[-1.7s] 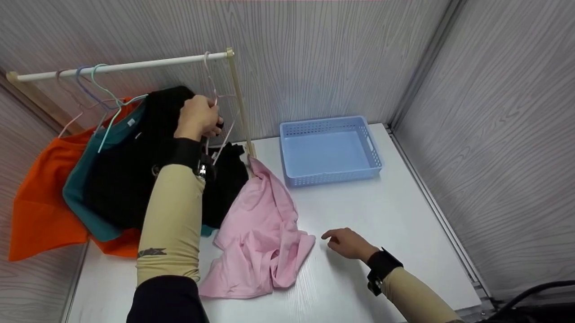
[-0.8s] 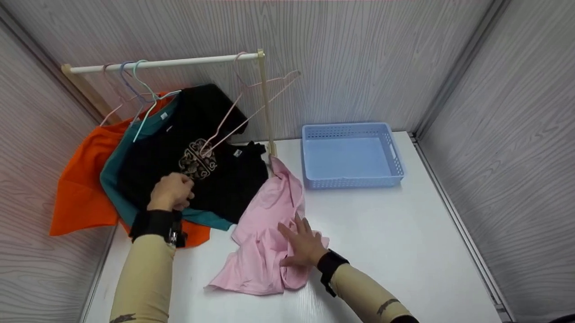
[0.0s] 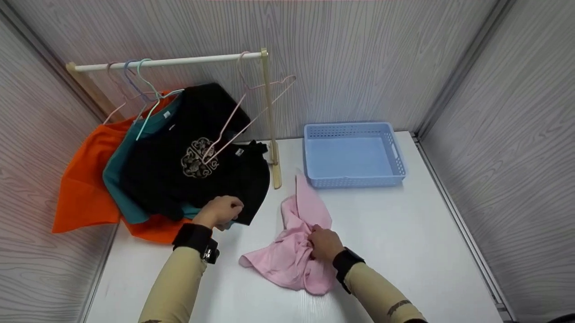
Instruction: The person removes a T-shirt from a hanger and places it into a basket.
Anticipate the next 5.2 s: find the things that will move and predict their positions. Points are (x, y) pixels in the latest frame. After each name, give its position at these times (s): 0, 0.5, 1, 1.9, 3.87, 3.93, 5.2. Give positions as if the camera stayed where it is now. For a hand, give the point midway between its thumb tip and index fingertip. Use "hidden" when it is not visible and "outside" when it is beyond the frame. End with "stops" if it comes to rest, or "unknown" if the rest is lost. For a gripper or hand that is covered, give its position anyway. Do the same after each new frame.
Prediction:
pink T-shirt: (296, 244) (317, 239) (319, 243) (349, 192) hidden (323, 183) (330, 185)
left hand: (238, 203) (247, 205) (250, 205) (248, 203) (241, 212) (241, 211) (139, 142)
right hand: (307, 243) (328, 230) (326, 246) (356, 164) unknown

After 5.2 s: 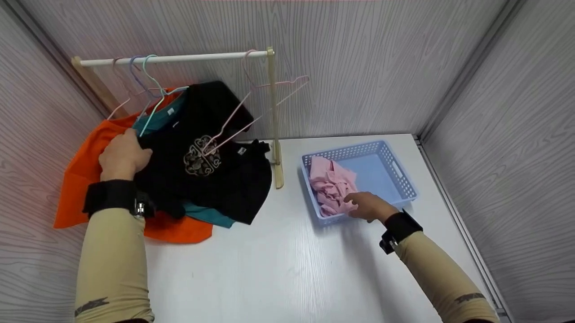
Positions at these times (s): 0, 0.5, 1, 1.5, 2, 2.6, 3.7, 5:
black T-shirt with emblem: (197, 157) (199, 155) (209, 157) (213, 158) (207, 166) (203, 187) (236, 194) (273, 196)
mint green hanger: (164, 99) (163, 98) (185, 97) (192, 92) (171, 95) (174, 154) (239, 168) (283, 163)
left hand: (143, 138) (136, 144) (165, 134) (169, 121) (141, 130) (133, 178) (191, 173) (267, 161)
right hand: (343, 203) (347, 206) (346, 208) (347, 210) (346, 211) (347, 212) (335, 194) (330, 175)

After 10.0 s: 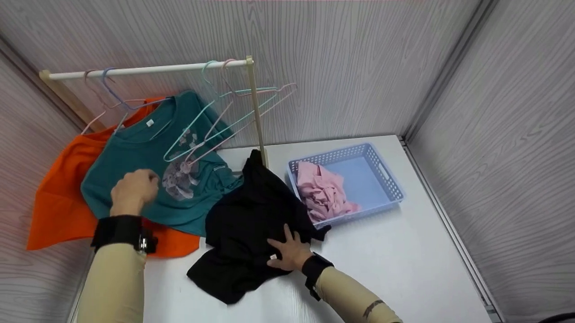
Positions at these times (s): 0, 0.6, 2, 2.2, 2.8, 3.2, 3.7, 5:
black T-shirt with emblem: (252, 229) (270, 240) (273, 241) (277, 234) (319, 174) (362, 155) (346, 176) (346, 188)
left hand: (156, 174) (192, 220) (214, 223) (213, 222) (213, 221) (213, 222) (213, 230) (176, 193)
right hand: (266, 245) (297, 254) (281, 242) (283, 229) (327, 152) (365, 132) (345, 171) (352, 192)

